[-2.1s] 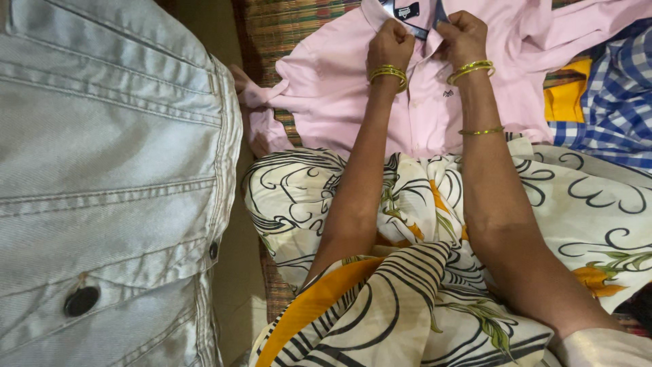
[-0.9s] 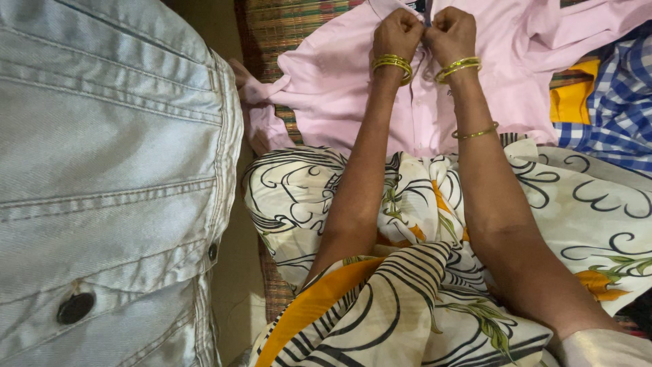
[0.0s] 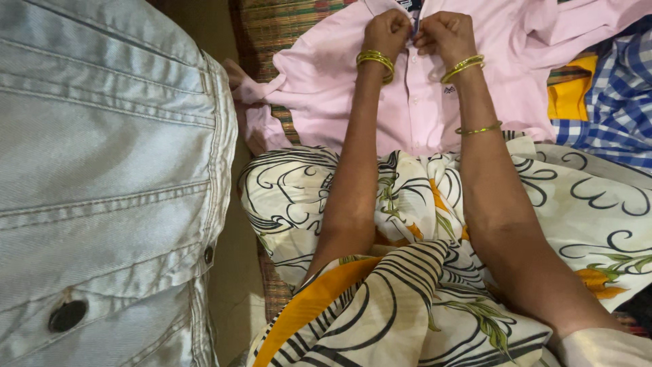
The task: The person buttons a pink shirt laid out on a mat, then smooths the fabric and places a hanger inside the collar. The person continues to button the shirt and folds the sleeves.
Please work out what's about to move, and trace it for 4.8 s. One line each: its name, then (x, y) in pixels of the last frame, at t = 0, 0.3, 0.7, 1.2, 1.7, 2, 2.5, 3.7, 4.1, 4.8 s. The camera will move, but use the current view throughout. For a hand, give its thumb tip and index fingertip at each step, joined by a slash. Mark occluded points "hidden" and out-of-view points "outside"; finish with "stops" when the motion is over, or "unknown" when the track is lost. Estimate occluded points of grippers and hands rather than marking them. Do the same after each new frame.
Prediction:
left hand: (409, 24)/(408, 27) (414, 24)/(411, 29) (409, 23)/(405, 18) (402, 18)/(402, 8) (408, 25)/(405, 20) (406, 24)/(404, 21) (408, 23)/(405, 19) (405, 19)/(398, 13) (405, 26)/(395, 15) (407, 28)/(393, 15)

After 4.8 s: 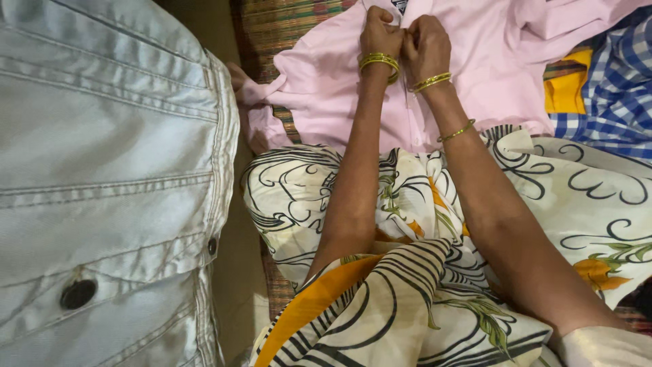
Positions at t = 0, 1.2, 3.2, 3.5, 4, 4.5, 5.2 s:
pink button-up shirt: (414, 100) (415, 89) outside outside outside outside outside
left hand: (401, 29)/(386, 18) (405, 13)/outside outside outside (398, 97)/(370, 52) (453, 178)/(456, 145) (412, 131)/(402, 106)
right hand: (411, 33)/(416, 33) (415, 16)/(417, 24) unknown

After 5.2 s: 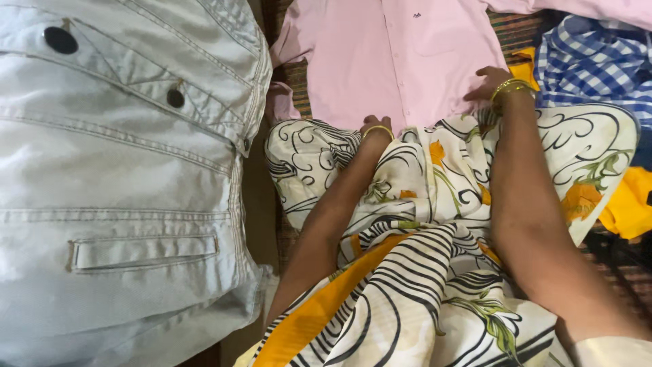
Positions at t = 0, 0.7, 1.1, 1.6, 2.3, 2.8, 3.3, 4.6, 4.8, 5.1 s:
pink button-up shirt: (396, 36) (393, 39) (400, 42) (395, 48) (388, 45) (381, 42) (400, 54) (378, 61) (396, 52) (398, 36)
left hand: (391, 136)/(382, 120) (372, 88)/(359, 86) (378, 105)/(376, 92) (368, 87)/(365, 84) (401, 159)/(409, 157) (397, 161)/(405, 157) (408, 116)/(410, 95) (391, 131)/(400, 119) (420, 110)/(419, 91) (422, 69)/(422, 62)
right hand: (469, 102)/(477, 78) (515, 30)/(517, 18) (462, 67)/(459, 60) (426, 112)/(423, 106) (438, 119)/(432, 98) (468, 95)/(461, 85) (431, 106)/(425, 98) outside (539, 3)/outside (420, 71)/(420, 54)

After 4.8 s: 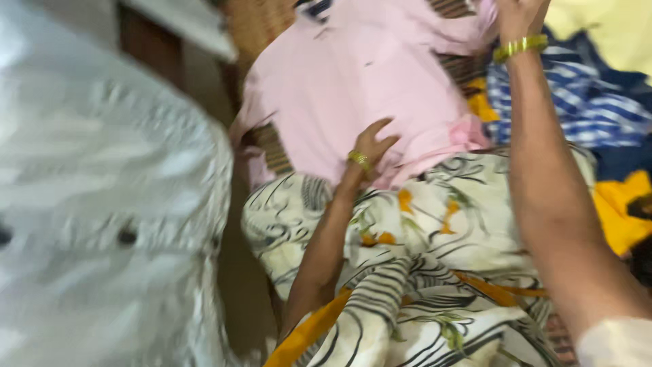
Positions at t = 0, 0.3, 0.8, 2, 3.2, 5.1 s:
pink button-up shirt: (357, 88) (351, 77) (351, 80) (346, 83) (339, 93) (343, 85)
left hand: (395, 139)/(389, 119) (386, 100)/(385, 92) (382, 120)/(386, 109) (393, 111)/(372, 93) (411, 120)/(408, 111) (377, 122)/(360, 102)
right hand: (487, 16)/(500, 4) (383, 109)/(379, 93) (388, 91)/(390, 71) (393, 92)/(393, 79) (441, 69)/(438, 72) (434, 46)/(460, 18)

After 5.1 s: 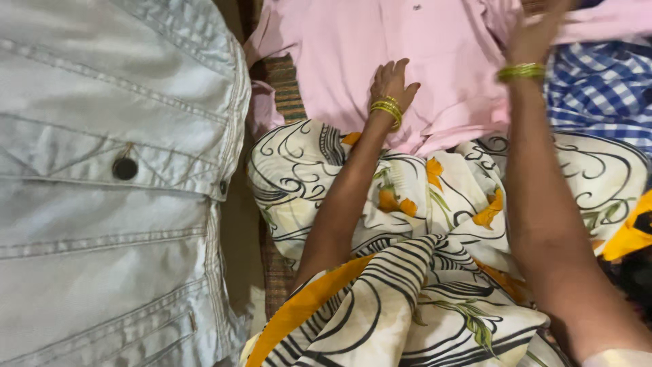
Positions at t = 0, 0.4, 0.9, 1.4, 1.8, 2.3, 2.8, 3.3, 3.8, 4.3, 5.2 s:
pink button-up shirt: (393, 33) (403, 34) (400, 27) (409, 26) (410, 27) (405, 29) (406, 22) (403, 25) (399, 32) (399, 26) (396, 31)
left hand: (419, 87)/(406, 59) (395, 93)/(379, 64) (282, 86)/(267, 80) (367, 58)/(364, 49) (394, 68)/(391, 59) (382, 59)/(383, 58) (423, 61)/(409, 34) (417, 61)/(397, 36) (398, 56)/(389, 44) (401, 51)/(392, 47) (412, 73)/(410, 69)
right hand: (512, 14)/outside (419, 100)/(423, 63) (421, 106)/(420, 71) (410, 64)/(407, 67) (423, 88)/(420, 74) (391, 111)/(393, 69) (440, 57)/(434, 52) (441, 48)/(443, 29) (430, 52)/(444, 29) (420, 62)/(428, 37) (419, 65)/(424, 42)

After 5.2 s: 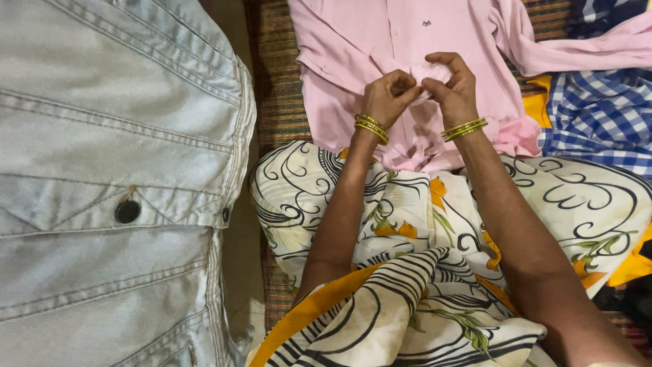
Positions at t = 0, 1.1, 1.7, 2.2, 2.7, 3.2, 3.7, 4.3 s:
left hand: (417, 90)/(415, 85) (416, 81)/(412, 72) (410, 85)/(397, 72) (411, 83)/(403, 70) (413, 90)/(402, 74) (409, 87)/(399, 74) (412, 85)/(404, 70) (412, 89)/(400, 74)
right hand: (424, 83)/(430, 60) (422, 84)/(434, 62) (425, 86)/(434, 61) (421, 85)/(431, 68) (417, 92)/(424, 77) (420, 89)/(427, 77) (419, 88)/(426, 80) (425, 92)/(432, 75)

